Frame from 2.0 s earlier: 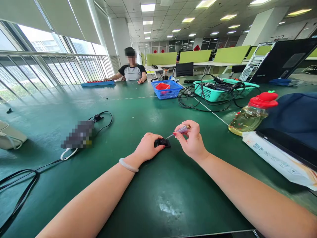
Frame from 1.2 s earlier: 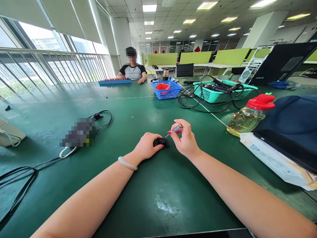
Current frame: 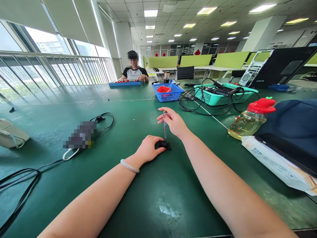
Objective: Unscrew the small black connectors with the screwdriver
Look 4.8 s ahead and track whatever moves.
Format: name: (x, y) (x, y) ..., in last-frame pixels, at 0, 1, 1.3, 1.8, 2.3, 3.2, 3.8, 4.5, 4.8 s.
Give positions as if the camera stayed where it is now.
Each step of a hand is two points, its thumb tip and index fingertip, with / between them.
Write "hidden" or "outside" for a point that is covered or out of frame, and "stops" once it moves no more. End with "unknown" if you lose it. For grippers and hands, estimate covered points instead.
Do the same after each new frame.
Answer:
clear-handled screwdriver: (165, 124) (171, 126) (171, 126) (171, 128) (171, 129) (174, 132) stops
small black connector body: (162, 145) (163, 145) (164, 146) (164, 147) (164, 147) (168, 149) stops
right hand: (162, 115)/(158, 111) (172, 116)/(172, 109) (172, 117)/(172, 110) (172, 119)/(173, 112) (171, 119)/(174, 113) (175, 118)/(177, 116) (176, 118)/(177, 114) stops

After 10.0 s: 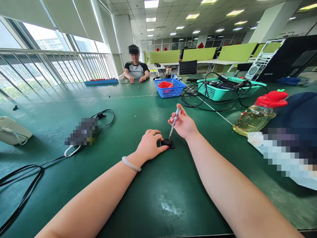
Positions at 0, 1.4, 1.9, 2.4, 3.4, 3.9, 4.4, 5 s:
clear-handled screwdriver: (174, 122) (172, 128) (170, 130) (171, 124) (171, 123) (161, 126) (169, 124) (170, 121)
small black connector body: (167, 143) (168, 143) (162, 140) (159, 136) (158, 135) (154, 136) (157, 135) (159, 136)
left hand: (167, 147)/(163, 143) (167, 147)/(163, 143) (164, 143)/(161, 140) (160, 141)/(158, 129) (159, 140)/(158, 131) (157, 139)/(155, 135) (157, 139)/(157, 131) (156, 139)/(159, 131)
right hand: (177, 111)/(178, 105) (172, 114)/(174, 115) (171, 115)/(173, 116) (174, 112)/(177, 111) (170, 114)/(178, 111) (154, 126)/(157, 122) (169, 116)/(173, 110) (169, 116)/(173, 109)

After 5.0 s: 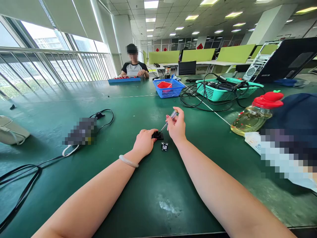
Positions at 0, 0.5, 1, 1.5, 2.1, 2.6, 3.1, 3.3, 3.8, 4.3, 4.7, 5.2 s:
clear-handled screwdriver: (168, 121) (165, 122) (168, 121) (164, 122) (180, 126) (183, 130) (192, 137) (189, 137) stops
small black connector body: (158, 136) (157, 135) (157, 135) (157, 135) (156, 136) (158, 138) (159, 143) (142, 160) (75, 160) (73, 162) stops
small black terminal block with metal contacts: (164, 146) (164, 146) (164, 146) (164, 146) (164, 146) (164, 146) (164, 148) hidden hidden hidden (64, 153) hidden
black rectangular connector frame: hidden hidden hidden hidden (148, 130) (145, 138) (141, 147) (117, 155) (65, 173) (60, 178) (60, 178) (57, 175)
left hand: (155, 139)/(157, 131) (155, 139)/(157, 130) (154, 138)/(156, 131) (154, 138)/(157, 131) (146, 133)/(149, 127) (162, 139)/(162, 131) (168, 150)/(167, 146) (146, 161)/(146, 156) (73, 157)/(72, 155) unknown
right hand: (167, 116)/(172, 109) (162, 118)/(166, 111) (166, 117)/(170, 110) (161, 121)/(163, 112) (183, 115)/(187, 113) (179, 119)/(179, 117) (183, 121)/(183, 118) (182, 122)/(183, 119) (181, 123)/(181, 119) stops

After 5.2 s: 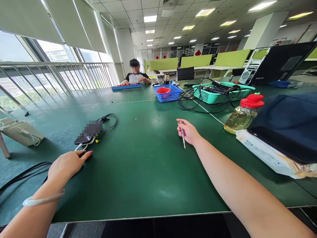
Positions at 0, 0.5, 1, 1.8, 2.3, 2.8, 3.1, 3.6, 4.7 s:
clear-handled screwdriver: (183, 137) (183, 136) (182, 136) (172, 128) (175, 128) (173, 130) (175, 131) (178, 130) (180, 128)
small black connector body: (86, 157) (86, 157) (89, 157) (161, 140) stops
left hand: (92, 150)/(86, 152) (76, 163)/(74, 156) (92, 159)/(94, 147) (162, 144)/(165, 135) (164, 146)/(162, 140) stops
right hand: (177, 123)/(177, 121) (176, 123)/(177, 121) (176, 123)/(176, 120) (165, 129)/(170, 129) (174, 119)/(176, 130) (170, 121)/(175, 132) (175, 125)/(175, 132) (176, 122)/(180, 128) (181, 113)/(182, 126)

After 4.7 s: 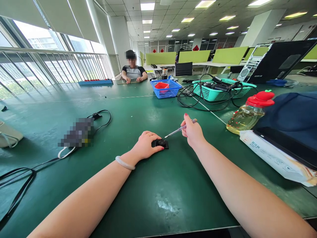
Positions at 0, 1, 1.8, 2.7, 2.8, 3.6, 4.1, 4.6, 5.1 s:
clear-handled screwdriver: (181, 128) (179, 130) (174, 121) (177, 127) (178, 127) (176, 127) (176, 125) (176, 126) (173, 128)
right hand: (183, 112)/(184, 125) (178, 114)/(181, 127) (177, 115)/(176, 119) (181, 115)/(178, 124) (180, 115)/(178, 125) (178, 117)/(176, 125) (181, 115)/(179, 109) (180, 116)/(179, 110) (177, 118)/(176, 113)

